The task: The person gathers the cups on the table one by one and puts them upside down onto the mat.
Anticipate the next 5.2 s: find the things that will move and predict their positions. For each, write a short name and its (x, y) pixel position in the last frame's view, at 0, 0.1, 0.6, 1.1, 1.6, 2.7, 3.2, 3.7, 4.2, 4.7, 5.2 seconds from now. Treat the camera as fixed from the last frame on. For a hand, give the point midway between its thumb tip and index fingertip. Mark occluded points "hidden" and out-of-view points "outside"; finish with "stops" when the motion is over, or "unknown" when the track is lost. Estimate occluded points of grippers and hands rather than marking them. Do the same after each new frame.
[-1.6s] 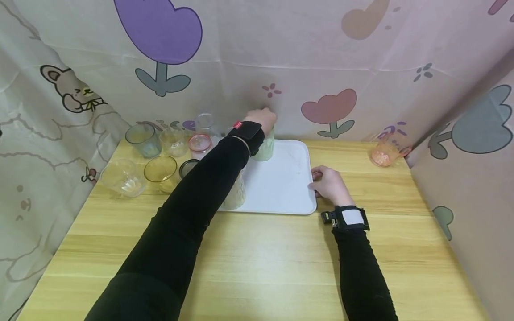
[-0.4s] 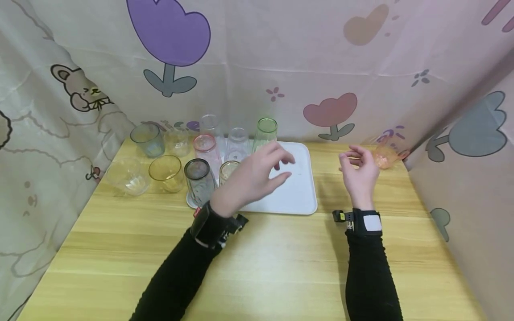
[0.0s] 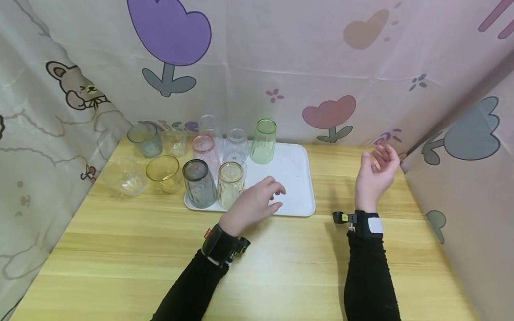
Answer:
pink glass cup: (387, 149) (387, 149) (387, 149) (387, 149) (381, 155) (385, 147) (371, 138) (339, 140) (299, 158) (284, 170) (283, 171)
left hand: (288, 201) (285, 205) (280, 215) (279, 216) (280, 215) (279, 216) (281, 214) (289, 186) (285, 175) stops
right hand: (384, 149) (389, 151) (401, 162) (404, 160) (401, 153) (403, 144) (393, 137) (359, 135) (318, 147) (297, 159) (293, 161)

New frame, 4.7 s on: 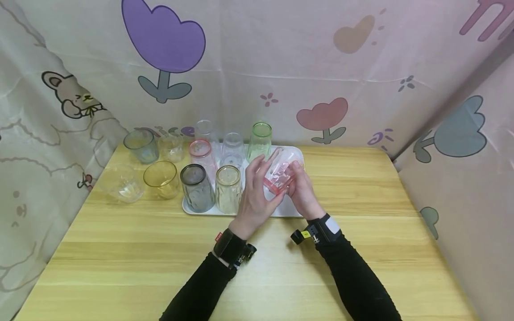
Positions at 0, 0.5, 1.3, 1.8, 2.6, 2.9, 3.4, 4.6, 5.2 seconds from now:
pink glass cup: (280, 171) (277, 172) (282, 151) (277, 153) (265, 167) (265, 175) hidden (259, 170) (259, 170)
left hand: (281, 178) (282, 180) (281, 152) (285, 151) (273, 154) (273, 158) (275, 163) (280, 148) (209, 135)
right hand: (292, 160) (289, 163) (311, 157) (317, 170) (311, 182) stops

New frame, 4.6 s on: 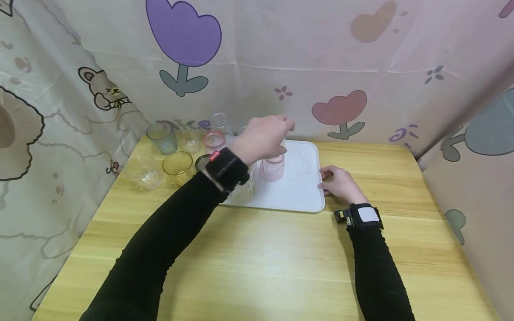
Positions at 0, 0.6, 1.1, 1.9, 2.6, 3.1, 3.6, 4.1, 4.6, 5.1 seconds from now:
short amber glass cup: (179, 168) (179, 168) (179, 168) (178, 169) (169, 161) (169, 144) (191, 136) (221, 134) (252, 142) (281, 150)
left hand: (292, 142) (222, 126) (176, 152) (177, 169) (171, 161) (156, 148) (181, 137) (212, 135) (244, 140) (273, 150)
right hand: (324, 179) (324, 180) (324, 179) (324, 180) (324, 180) (324, 180) (324, 180) (325, 154) (316, 149) (302, 157)

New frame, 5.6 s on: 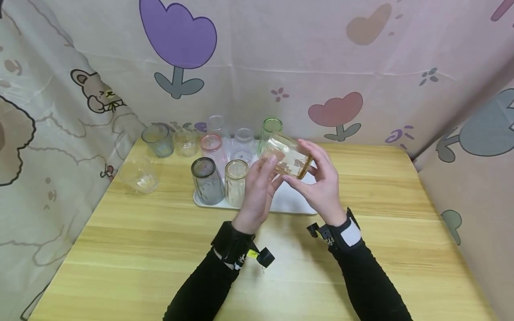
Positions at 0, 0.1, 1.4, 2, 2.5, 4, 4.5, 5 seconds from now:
short amber glass cup: (288, 157) (287, 158) (283, 159) (278, 179) (271, 187) (268, 191) stops
left hand: (280, 155) (280, 156) (215, 178) (186, 183) (193, 190) (183, 179) (145, 168) (124, 171)
right hand: (297, 161) (297, 161) (291, 155) (279, 171) (271, 180) (282, 162) (309, 157) (319, 172)

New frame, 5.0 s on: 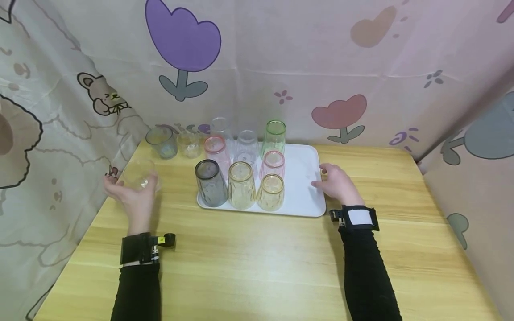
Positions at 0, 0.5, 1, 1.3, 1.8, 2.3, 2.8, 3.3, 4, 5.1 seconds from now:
clear glass cup: (141, 177) (138, 173) (140, 174) (145, 177) (150, 170) (158, 154) (179, 145) (223, 146) (276, 152) (312, 143)
left hand: (128, 173) (137, 173) (143, 178) (141, 177) (142, 171) (153, 157) (173, 150) (218, 146) (269, 155) (190, 158)
right hand: (322, 174) (327, 181) (327, 182) (327, 183) (327, 183) (327, 182) (321, 161) (306, 152) (295, 156) (328, 144)

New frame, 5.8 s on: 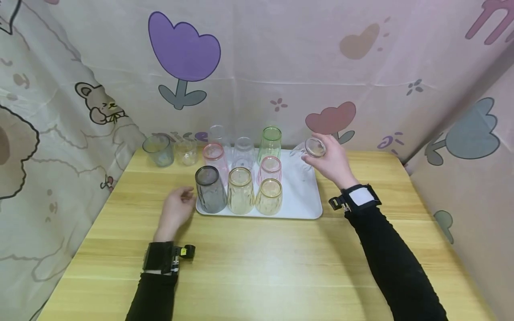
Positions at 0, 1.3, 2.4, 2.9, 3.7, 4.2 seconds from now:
clear glass cup: (307, 153) (297, 154) stops
left hand: (193, 194) (195, 199) (183, 175) (151, 153) (154, 147) (146, 147)
right hand: (314, 144) (297, 145) (318, 173) (321, 193) (324, 199) (325, 199)

